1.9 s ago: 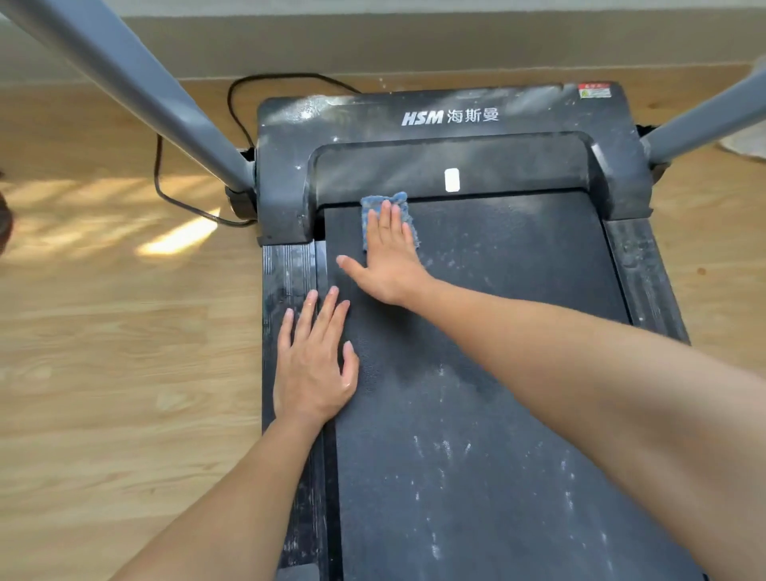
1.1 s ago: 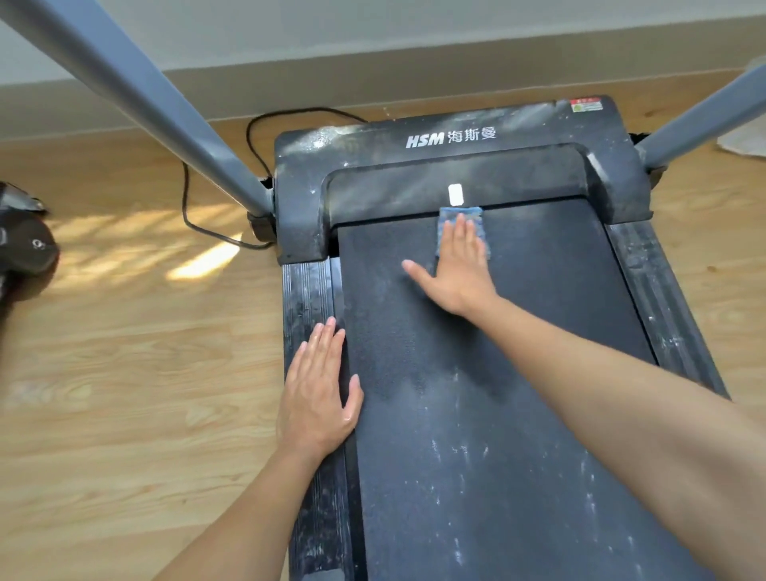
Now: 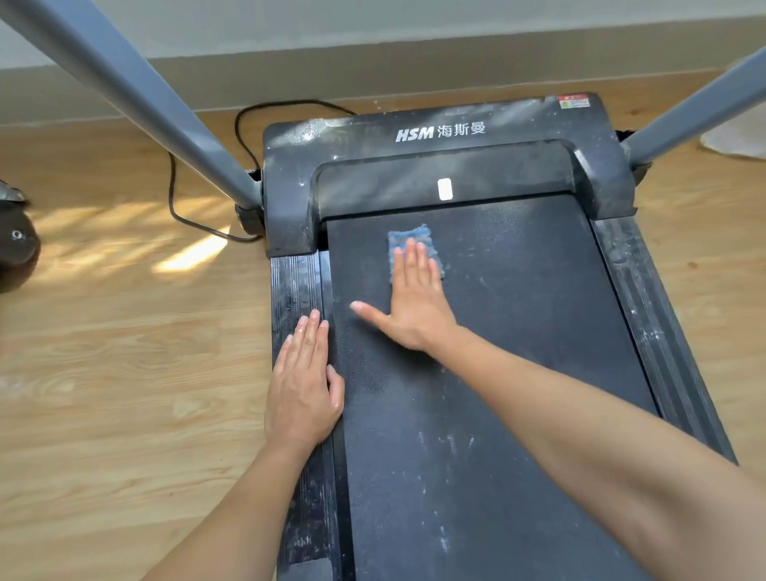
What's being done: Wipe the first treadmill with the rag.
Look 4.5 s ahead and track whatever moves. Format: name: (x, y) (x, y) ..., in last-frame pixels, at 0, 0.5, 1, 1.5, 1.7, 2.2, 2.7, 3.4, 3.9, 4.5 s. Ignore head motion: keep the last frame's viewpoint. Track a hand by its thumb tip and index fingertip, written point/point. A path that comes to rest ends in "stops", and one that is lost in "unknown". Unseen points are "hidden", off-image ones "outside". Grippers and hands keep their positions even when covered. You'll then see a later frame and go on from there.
blue striped rag: (414, 253) (579, 231) (354, 273) (587, 254) (537, 273) (438, 263) (400, 271) (577, 292) (352, 354) (592, 324)
left hand: (324, 366)/(318, 321) (324, 366)/(318, 323) (324, 367)/(317, 322) (325, 365)/(317, 324) (326, 367)/(316, 324) (317, 353)/(310, 327) (314, 351)/(305, 326) (306, 360)/(287, 333) (299, 359)/(274, 333) (322, 400)/(316, 370)
right hand: (356, 303)/(404, 248) (527, 253)/(574, 227) (321, 316)/(343, 270) (540, 279)/(583, 251) (473, 301)/(529, 267) (402, 310)/(432, 261) (362, 323)/(393, 270) (508, 319)/(566, 283) (325, 422)/(342, 356) (529, 335)/(583, 313)

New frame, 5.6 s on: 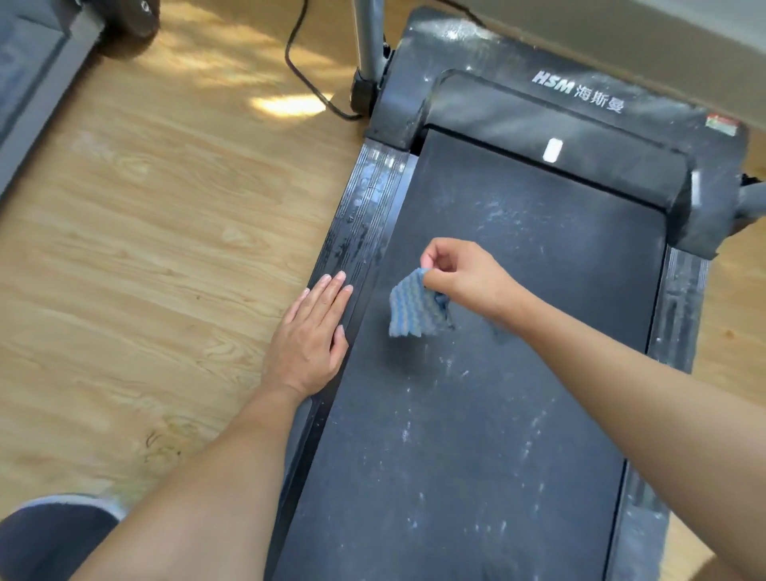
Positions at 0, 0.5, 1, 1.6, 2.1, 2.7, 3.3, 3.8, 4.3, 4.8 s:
blue striped rag: (419, 304) (412, 307) (397, 339) (406, 271) (388, 353) (361, 409) (376, 361) (447, 281) (427, 427) (476, 290)
left hand: (336, 325)/(344, 282) (336, 326)/(344, 282) (337, 325)/(344, 281) (338, 322)/(343, 280) (336, 317)/(343, 279) (331, 315)/(340, 279) (324, 324)/(337, 293) (335, 350)/(337, 309) stops
right hand: (427, 279)/(429, 278) (406, 332)/(407, 297) (359, 368)/(380, 323) (377, 282)/(402, 246) (357, 367)/(379, 324) (330, 433)/(350, 387) (348, 381)/(372, 337) (417, 281)/(449, 252) (385, 426)/(430, 393) (443, 304)/(478, 256)

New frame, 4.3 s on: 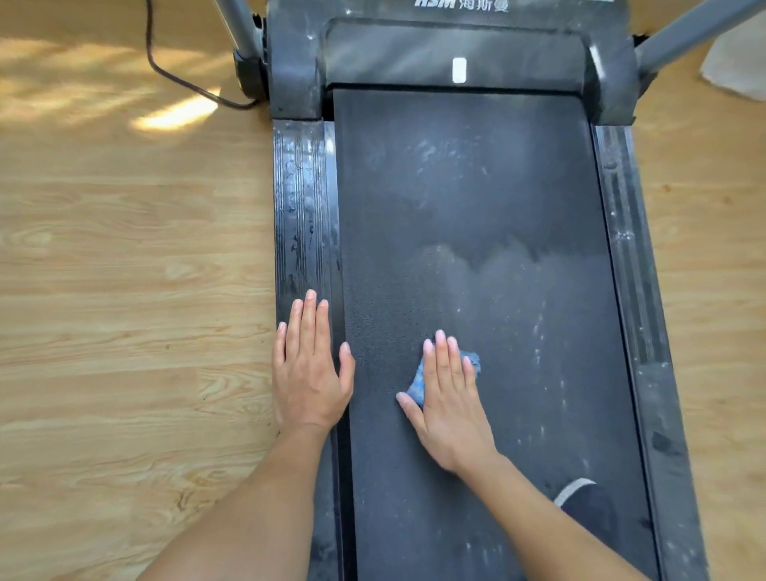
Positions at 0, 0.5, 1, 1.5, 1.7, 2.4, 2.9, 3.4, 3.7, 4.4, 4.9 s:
blue striped rag: (443, 375) (438, 229) (440, 242) (481, 318) (471, 211) (497, 225) (525, 385) (529, 275) (562, 395) (577, 391) (543, 220)
left hand: (336, 342)/(312, 301) (330, 341)/(315, 302) (328, 343)/(316, 304) (328, 343)/(316, 303) (328, 344)/(315, 304) (359, 325)/(339, 285) (355, 322)/(339, 285) (356, 325)/(341, 287) (357, 325)/(341, 288) (368, 308)/(359, 270) (368, 310)/(357, 273)
right hand: (405, 391)/(433, 344) (414, 255)/(428, 199) (415, 278)/(432, 225) (440, 356)/(471, 295) (430, 239)/(465, 191) (455, 247)/(492, 201) (487, 422)/(513, 362) (491, 305)/(526, 255) (528, 430)/(556, 367) (541, 427)/(570, 367) (505, 246)/(541, 198)

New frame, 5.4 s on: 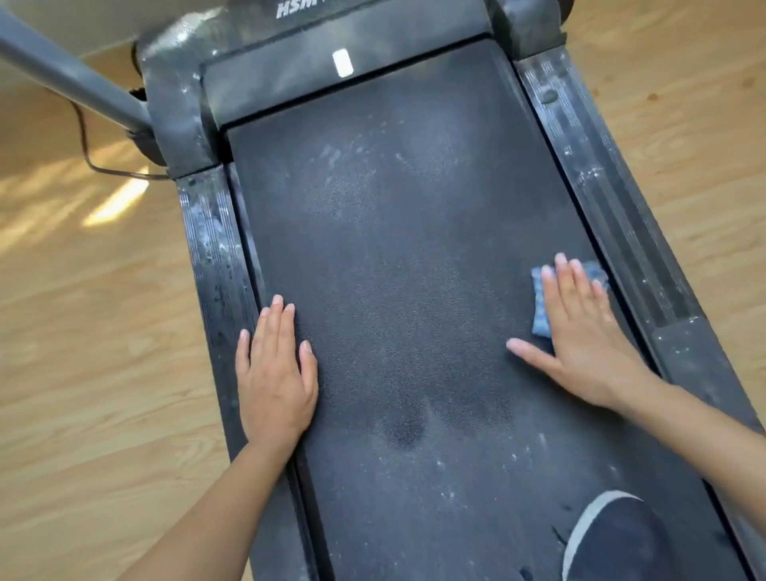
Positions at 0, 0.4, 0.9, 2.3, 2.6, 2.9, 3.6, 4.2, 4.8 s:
blue striped rag: (567, 298) (540, 229) (533, 239) (446, 243) (447, 241) (441, 244) (438, 272) (440, 280) (508, 187)
left hand: (298, 340)/(280, 306) (296, 344)/(279, 308) (298, 343)/(282, 306) (283, 385)/(270, 350) (295, 374)/(288, 334) (388, 339)/(395, 318) (387, 262)/(405, 249) (438, 284)/(458, 265) (326, 315)/(328, 293)
right hand: (511, 340)/(549, 268) (490, 272)/(526, 202) (485, 285)/(516, 212) (494, 225)/(488, 209) (472, 274)/(472, 249) (469, 240)/(471, 241) (490, 306)/(480, 315) (473, 258)/(432, 261) (511, 177)/(499, 176)

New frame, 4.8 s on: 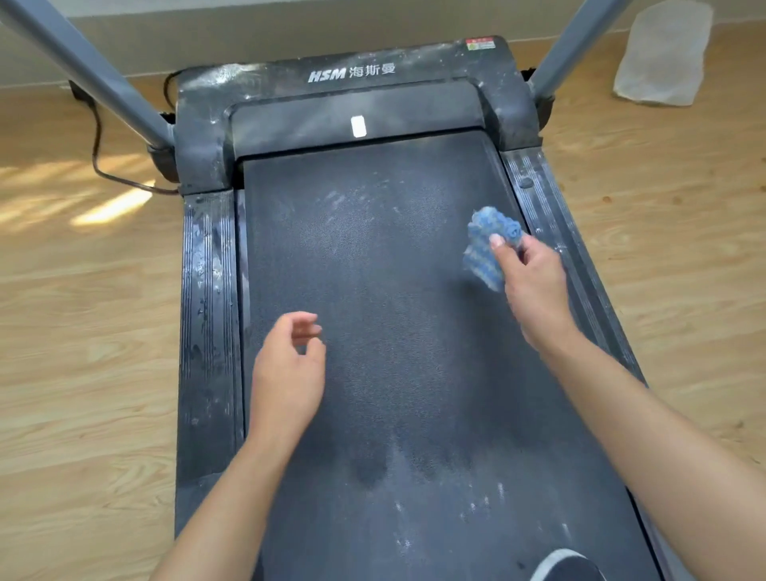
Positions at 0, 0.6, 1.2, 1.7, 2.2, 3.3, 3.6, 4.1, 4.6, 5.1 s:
blue striped rag: (492, 246) (439, 240) (372, 263) (384, 280) (428, 304) (546, 353) (327, 397) (509, 389) (546, 386) (409, 356)
left hand: (312, 339)/(317, 318) (258, 383)/(221, 347) (245, 387)/(219, 353) (244, 382)/(224, 348) (230, 401)/(215, 368) (222, 416)/(214, 381) (191, 434)/(176, 406) (155, 440)/(156, 429) (155, 454)/(175, 428) (270, 464)/(266, 414)
right hand: (494, 239)/(484, 237) (399, 282)/(437, 226) (342, 309)/(370, 248) (350, 327)/(383, 265) (400, 346)/(432, 287) (507, 382)/(550, 331) (295, 471)/(321, 383) (469, 439)/(507, 370) (557, 404)/(566, 397) (415, 346)/(420, 330)

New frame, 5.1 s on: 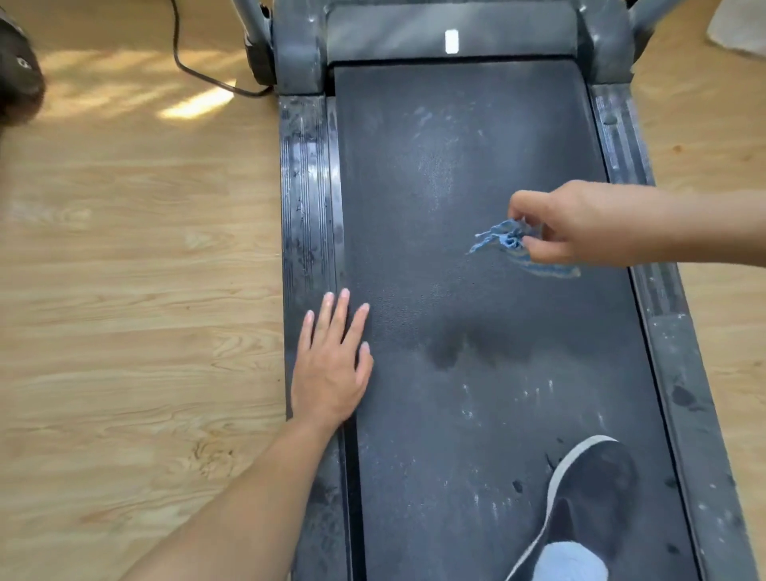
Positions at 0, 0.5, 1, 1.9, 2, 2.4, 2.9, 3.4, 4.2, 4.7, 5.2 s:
blue striped rag: (522, 246) (396, 271) (377, 343) (382, 395) (379, 326) (384, 440) (375, 362) (389, 278) (443, 401) (458, 262) (497, 317)
left hand: (358, 342)/(356, 301) (356, 340)/(350, 297) (352, 340)/(350, 299) (318, 396)/(304, 359) (319, 395)/(304, 358) (320, 399)/(305, 359) (321, 398)/(306, 357) (322, 398)/(306, 357) (320, 400)/(305, 359) (322, 399)/(306, 357) (348, 403)/(349, 360)
right hand: (520, 242)/(526, 229) (408, 260)/(410, 256) (371, 367)/(381, 342) (374, 408)/(372, 363) (368, 341)/(374, 297) (364, 454)/(371, 406) (355, 380)/(366, 334) (371, 288)/(390, 250) (418, 411)/(444, 367) (437, 272)/(460, 235) (476, 322)/(499, 285)

